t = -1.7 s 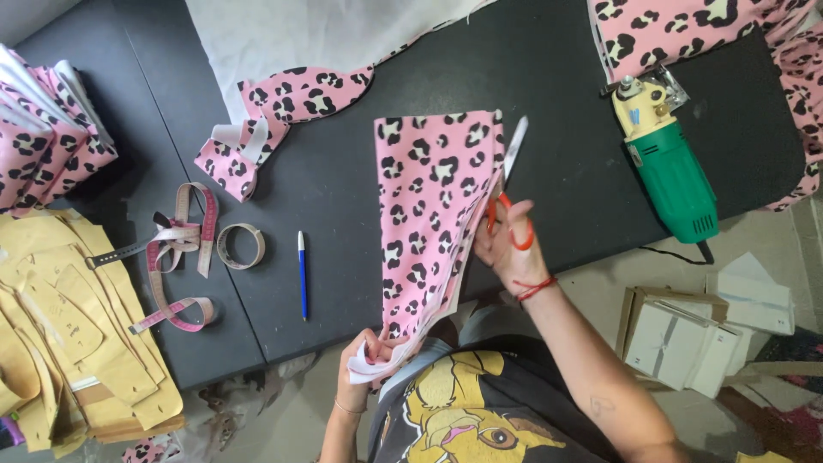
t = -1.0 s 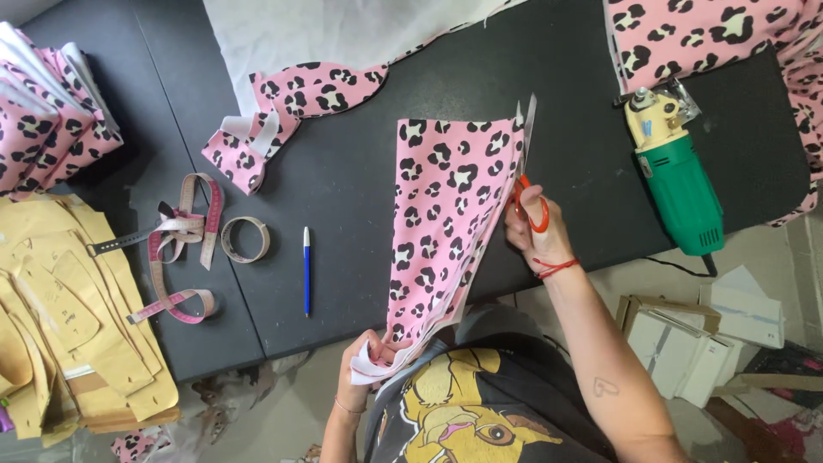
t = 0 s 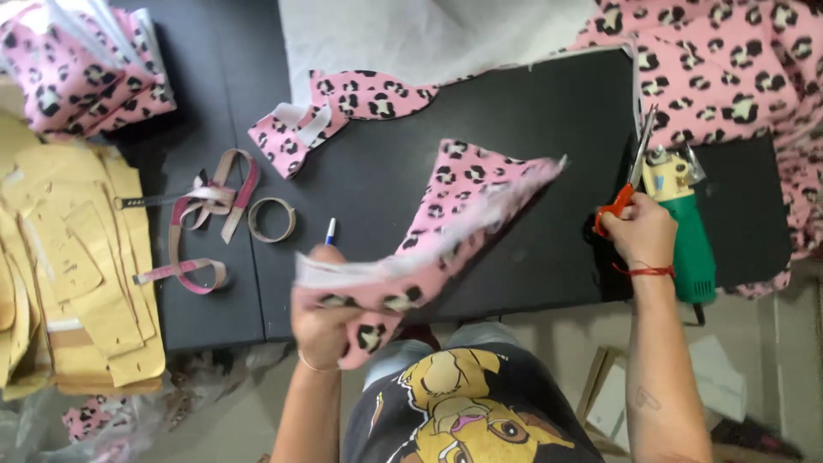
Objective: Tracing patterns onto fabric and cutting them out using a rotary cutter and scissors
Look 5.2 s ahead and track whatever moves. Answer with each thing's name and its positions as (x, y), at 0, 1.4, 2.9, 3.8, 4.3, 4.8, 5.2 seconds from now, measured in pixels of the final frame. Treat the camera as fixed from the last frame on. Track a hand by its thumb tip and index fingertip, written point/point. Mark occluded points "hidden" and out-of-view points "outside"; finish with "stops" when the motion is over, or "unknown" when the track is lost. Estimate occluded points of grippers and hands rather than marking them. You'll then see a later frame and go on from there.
orange-handled scissors: (630, 188) (586, 163) stops
green electric rotary cutter: (682, 221) (682, 221) (682, 221) (682, 221) (684, 226) (443, 364) (353, 373)
blue pen with white cap: (329, 237) (329, 237) hidden (318, 297) (242, 314) (233, 317) (233, 317)
pink leopard-print bodice piece: (437, 244) (290, 124) (427, 225) (419, 235) (419, 235) (419, 235) (411, 233)
bodice piece folded white side out: hidden (320, 32) (348, 90) stops
left hand: (370, 306)/(337, 275) (106, 193)/(104, 186) (296, 263)/(294, 267) (317, 304)/(301, 303) (245, 336)/(229, 340) (303, 327)/(309, 324) (296, 334)/(300, 325)
right hand: (606, 216)/(615, 213) outside (539, 142)/(565, 155) (644, 181)/(678, 168) (661, 225)/(714, 216) (434, 373)/(445, 351) (334, 385)/(367, 358)

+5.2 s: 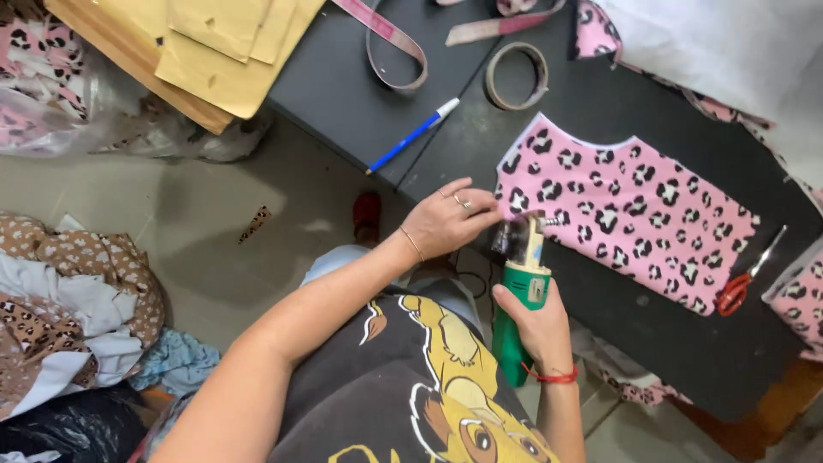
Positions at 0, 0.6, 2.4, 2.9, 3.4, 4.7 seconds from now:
green electric rotary cutter: (521, 298) (517, 275) hidden (722, 367) (767, 358) (735, 362)
bodice piece folded white side out: (720, 45) (720, 45) (720, 45) (720, 45) outside (665, 214)
left hand: (490, 218)/(501, 212) (485, 212)/(495, 209) (72, 91)/(40, 68) (518, 98)/(538, 91) (651, 54)/(668, 42) (593, 133)/(592, 112)
right hand: (486, 292)/(518, 288) (486, 270)/(520, 275) unknown

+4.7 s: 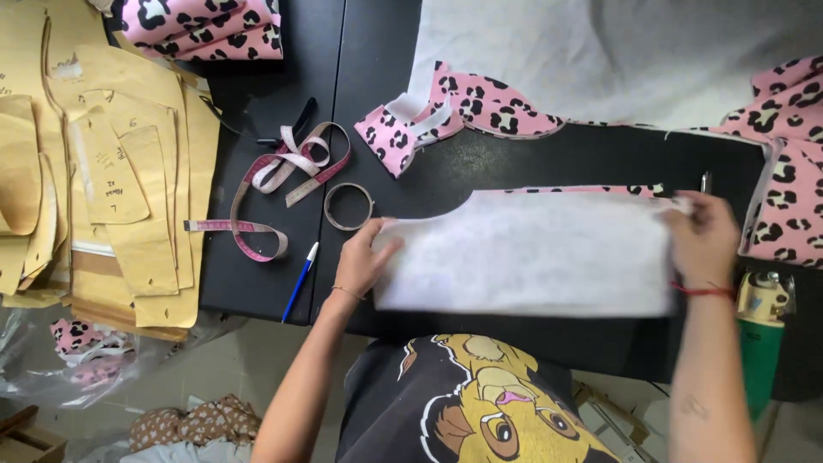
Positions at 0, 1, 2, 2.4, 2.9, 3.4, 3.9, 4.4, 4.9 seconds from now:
blue pen with white cap: (300, 282) (300, 282) (300, 282) (366, 266) (546, 257) (587, 353) (590, 349) (594, 364) (499, 379)
roll of masking tape: (348, 207) (348, 207) (348, 207) (348, 207) (354, 211) (466, 334) (476, 340) (471, 325) (447, 302)
pink leopard-print bodice piece: (566, 192) (499, 209) (491, 263) stops
bodice piece folded white side out: (527, 255) (510, 259) (528, 229) stops
left hand: (399, 242)/(394, 225) (452, 314)/(456, 277) (398, 269)/(402, 248) (369, 284)/(361, 277) (376, 233)/(356, 230) (450, 342)/(447, 353) (468, 352)/(462, 362) (462, 345)/(460, 349) (455, 327)/(452, 325)
right hand: (670, 213)/(685, 195) (573, 269)/(523, 243) (502, 278)/(520, 242) (410, 319)/(409, 280) (502, 280)/(497, 277) (475, 321)/(495, 348) (480, 313)/(493, 345) (504, 313)/(503, 325) (463, 314)/(460, 306)

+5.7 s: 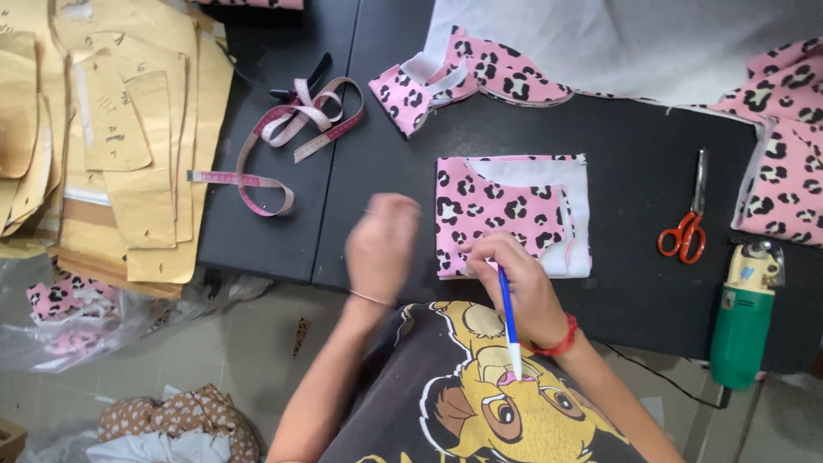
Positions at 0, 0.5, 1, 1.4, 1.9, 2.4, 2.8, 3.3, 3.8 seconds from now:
green electric rotary cutter: (746, 314) (746, 314) (746, 314) (746, 314) (746, 314) (743, 302) (702, 288) (555, 178) (508, 105)
blue pen with white cap: (508, 318) (528, 233) (589, 233) (566, 254) (561, 248) stops
roll of masking tape: (367, 216) (329, 208) stops
pink leopard-print bodice piece: (505, 216) (503, 221) (454, 130) outside outside stops
bodice piece folded white side out: (540, 176) (533, 176) (499, 96) hidden hidden hidden hidden hidden hidden
crumpled pink leopard fabric offcut: (411, 93) (411, 93) (411, 93) (411, 93) (411, 93) (412, 92) (411, 237) (409, 247) (402, 256)
left hand: (409, 214)/(409, 207) (401, 223)/(397, 196) (429, 121)/(432, 106) outside (525, 87)/(529, 76) (524, 106)/(505, 100) (430, 281)/(408, 278) (402, 268)/(389, 234) (392, 272)/(399, 239)
right hand: (473, 254)/(470, 257) (540, 221)/(544, 215) (567, 218)/(578, 222) (557, 245)/(575, 250) (701, 278)/(770, 271) (709, 301)/(764, 307) (721, 284)/(696, 273) (549, 207)/(555, 170) (517, 139)/(510, 103)

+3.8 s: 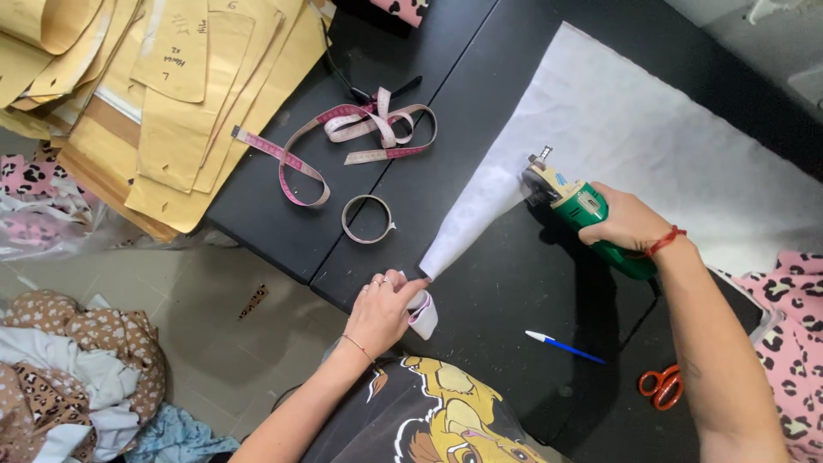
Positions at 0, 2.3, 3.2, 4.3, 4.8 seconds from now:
green electric rotary cutter: (581, 210) hidden (426, 279) stops
crumpled pink leopard fabric offcut: (422, 302) (51, 171) (41, 171) stops
tan paper sleeve pattern: (174, 49) (174, 49) (174, 49) (200, 177) (495, 331)
left hand: (401, 309)/(423, 282) outside outside (157, 170)/(144, 125) (440, 312)/(452, 293)

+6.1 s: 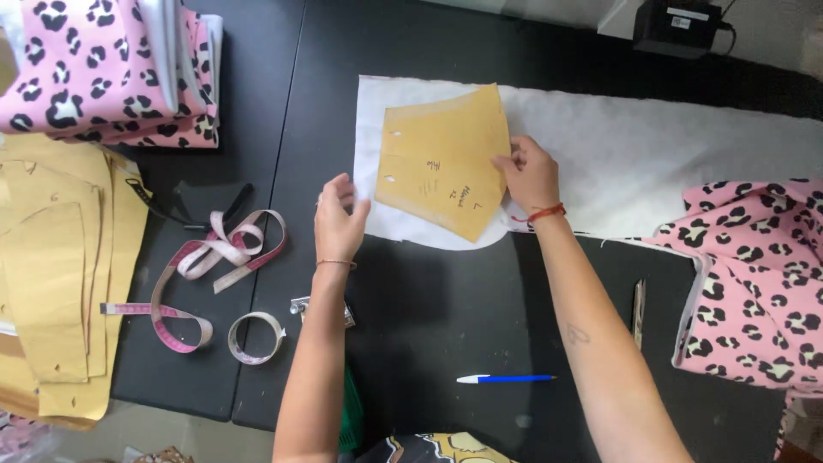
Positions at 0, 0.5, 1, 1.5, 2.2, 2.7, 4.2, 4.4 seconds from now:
large pink leopard fabric with white reverse: (630, 165) (620, 167) (621, 168) (629, 190) (636, 190) (632, 226) (706, 223) (707, 227)
tan paper sleeve pattern: (444, 161) (494, 317) stops
left hand: (367, 201)/(343, 175) (388, 207)/(366, 209) (366, 190)/(362, 201) (301, 201)/(319, 175) (330, 223)/(342, 198) (330, 259)/(330, 256) (486, 172)/(486, 157) (463, 268)/(443, 228)
right hand: (496, 157)/(508, 143) (671, 270)/(697, 267) outside outside/(808, 451) (658, 269)/(653, 264) (668, 334)/(663, 324) (604, 283)/(630, 272) (615, 292)/(646, 278)

